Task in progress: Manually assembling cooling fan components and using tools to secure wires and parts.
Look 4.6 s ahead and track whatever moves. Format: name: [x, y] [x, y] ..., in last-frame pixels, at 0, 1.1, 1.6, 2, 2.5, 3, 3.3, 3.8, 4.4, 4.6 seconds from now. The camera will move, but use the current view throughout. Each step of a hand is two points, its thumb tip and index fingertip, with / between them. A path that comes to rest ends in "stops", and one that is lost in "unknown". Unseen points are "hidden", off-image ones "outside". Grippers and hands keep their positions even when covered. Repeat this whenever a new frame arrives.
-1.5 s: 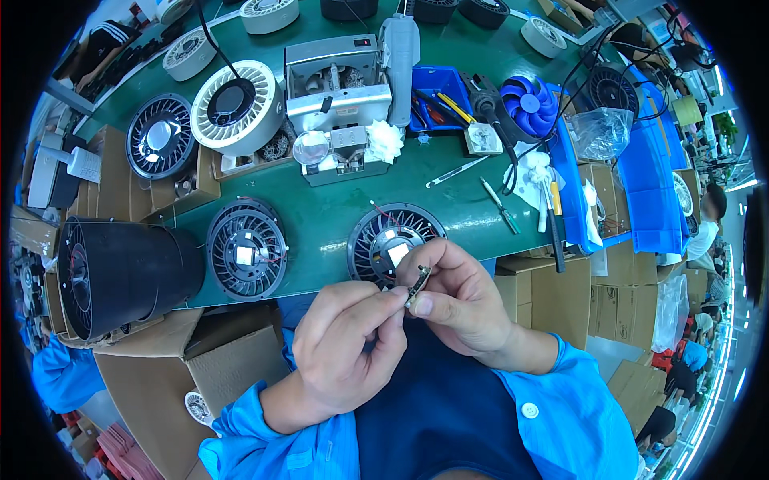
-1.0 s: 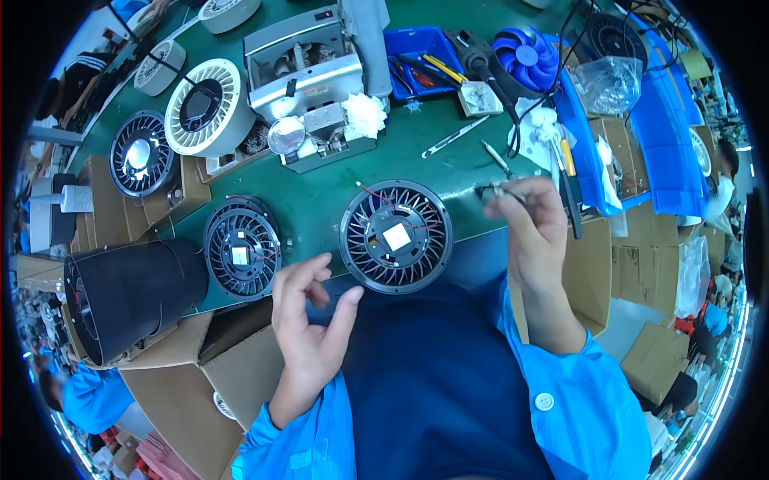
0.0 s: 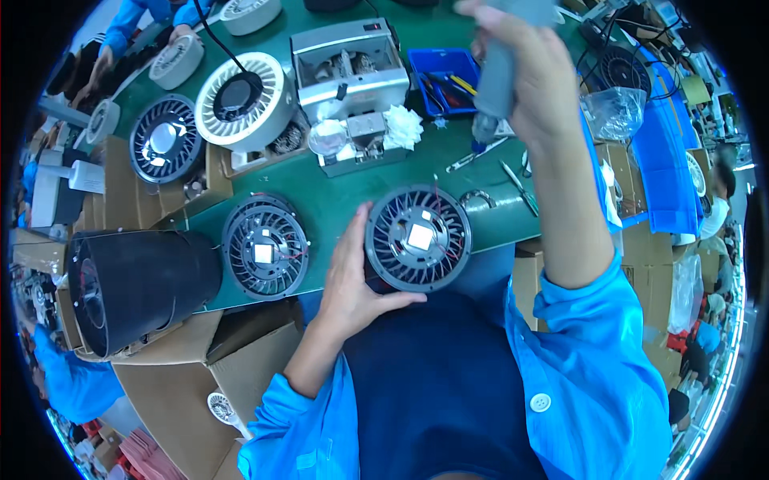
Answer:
gray electric screwdriver: [502, 60] [438, 93] [536, 114] [562, 128] [531, 125] [581, 95] [412, 12] [426, 57] stops
round black grille cover with white square: [418, 238] [416, 228] [417, 226] [417, 226] [417, 226] [417, 226] [417, 226] [413, 226] [418, 227] [437, 189]
round black fan housing with blue blades: [416, 245] [414, 234] [416, 230] [416, 230] [416, 230] [416, 230] [416, 230] [413, 231] [413, 234] [402, 236]
left hand: [419, 298]/[361, 204] [421, 292]/[362, 197] [411, 242]/[382, 187] [377, 238]/[377, 231] [388, 234]/[384, 226] [388, 175]/[382, 171] [334, 53]/[321, 52] [422, 287]/[349, 200] [423, 283]/[351, 203] [424, 279]/[351, 197]
right hand: [491, 6]/[466, 5] [522, 142]/[401, 73] [657, 181]/[524, 53] [620, 203]/[523, 96] [597, 170]/[483, 106] [624, 92]/[536, 44] outside/[407, 5] [455, 218]/[451, 208] [444, 198]/[438, 182] [480, 170]/[473, 154]

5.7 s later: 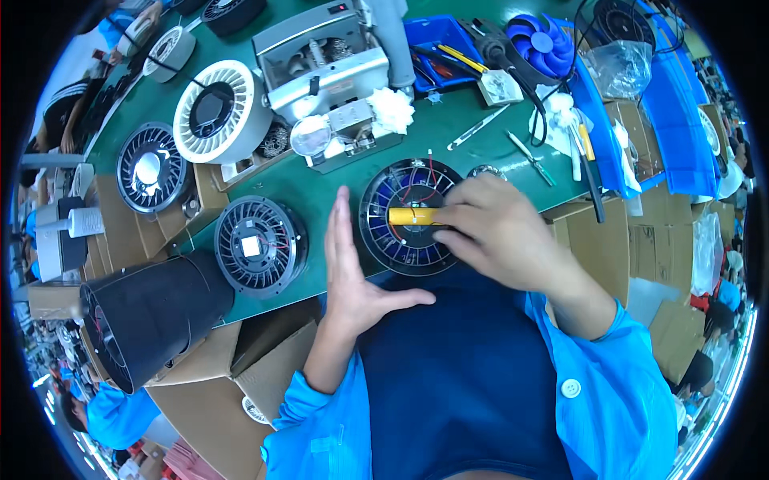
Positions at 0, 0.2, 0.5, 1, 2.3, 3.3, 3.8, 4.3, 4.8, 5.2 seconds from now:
yellow battery with wires: [415, 216] [407, 217] [409, 218] [417, 218] [442, 269] [428, 287] [432, 285] [435, 296] [416, 300] [376, 304]
left hand: [428, 285]/[342, 196] [439, 281]/[346, 193] [438, 280]/[350, 193] [442, 279]/[359, 191] [415, 282]/[420, 278] [358, 309]/[359, 299] [353, 322]/[353, 307] [445, 296]/[443, 256] [428, 276]/[442, 260] [380, 278]/[385, 266]
right hand: [451, 229]/[446, 209] [421, 228]/[419, 212] [421, 231]/[424, 211] [427, 231]/[429, 209] [436, 295]/[451, 266] [417, 317]/[405, 272] [428, 305]/[409, 256] [476, 292]/[473, 232] [570, 146]/[572, 133] [433, 80]/[428, 73]

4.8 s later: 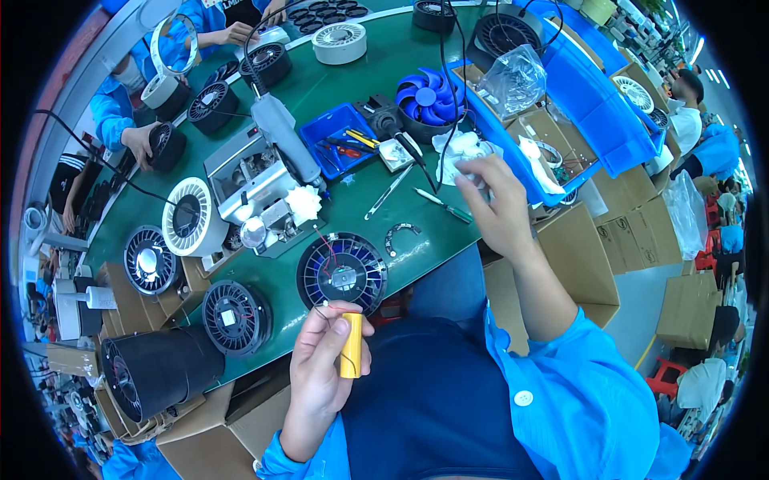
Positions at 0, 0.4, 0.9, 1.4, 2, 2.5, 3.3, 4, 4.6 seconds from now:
yellow battery with wires: [351, 344] [316, 353] [299, 354] [296, 355] [304, 362] [312, 372] [301, 366] [329, 402] [285, 405]
blue-handled wire cutters: [342, 144] [348, 141] [355, 137] [362, 133] [377, 278] [369, 302] [391, 257] [343, 147] [343, 147]
slim black tweezers: hidden hidden hidden [344, 128] [340, 208] [340, 208] [340, 208] [340, 212] [370, 203]
left hand: [339, 321]/[352, 308] [302, 326]/[306, 318] [283, 319]/[294, 315] [282, 316]/[292, 310] [295, 309]/[306, 305] [307, 316]/[318, 308] [288, 321]/[294, 309] [327, 398]/[323, 371] [280, 401]/[271, 373]
right hand: [460, 182]/[461, 170] [341, 164]/[339, 158] [339, 138]/[349, 133] [343, 106]/[350, 121] [387, 274]/[385, 270] [368, 331]/[383, 302] [379, 277]/[389, 262] [374, 211]/[363, 200] [402, 199]/[398, 189]

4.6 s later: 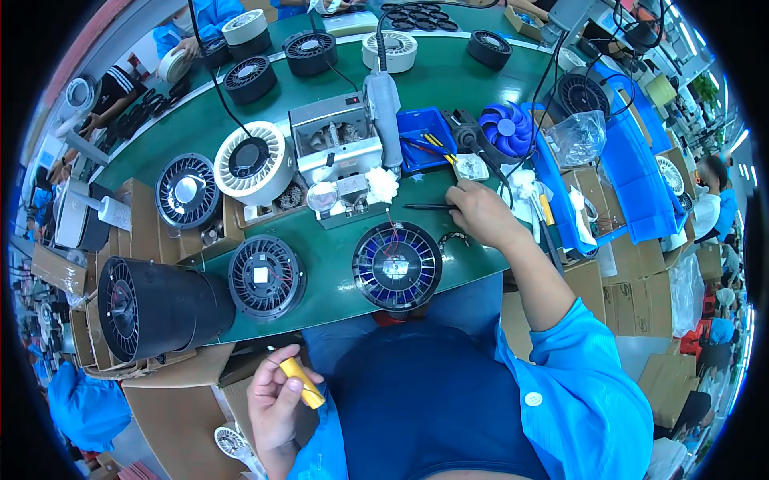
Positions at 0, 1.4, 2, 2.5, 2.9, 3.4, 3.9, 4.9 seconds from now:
round black fan housing with blue blades: [396, 265] [396, 265] [396, 265] [396, 265] [396, 265] [396, 265] [394, 273] [83, 329]
yellow battery with wires: [302, 383] [88, 284] hidden hidden hidden hidden hidden hidden
small taped cardboard box with flap: [59, 271] [71, 255] [67, 252] [68, 263] [68, 260] [56, 277] stops
left hand: [299, 378]/[293, 346] [82, 282]/[80, 277] [69, 272]/[66, 271] [67, 286]/[63, 283] [77, 285]/[75, 276] [259, 440]/[218, 424] [413, 317]/[375, 286] [108, 342]/[85, 354]
right hand: [456, 212]/[455, 202] [438, 308]/[430, 284] [412, 326]/[401, 312] [475, 332]/[465, 332] [529, 268]/[522, 288] [380, 358]/[387, 350] [432, 310]/[435, 276] [389, 314]/[380, 293]

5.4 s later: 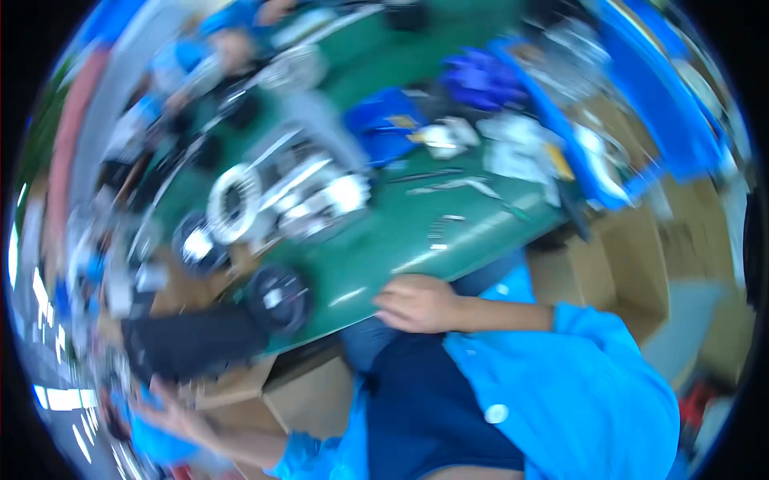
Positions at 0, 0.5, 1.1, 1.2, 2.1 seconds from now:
left hand: [151, 380]/[134, 387] [407, 331]/[401, 314] [338, 343]/[329, 326] [314, 366]/[301, 350] [447, 347]/[448, 338]
right hand: [383, 317]/[381, 304] [536, 255]/[533, 258] [512, 217]/[510, 220] [463, 218]/[460, 224] [564, 320]/[554, 302]

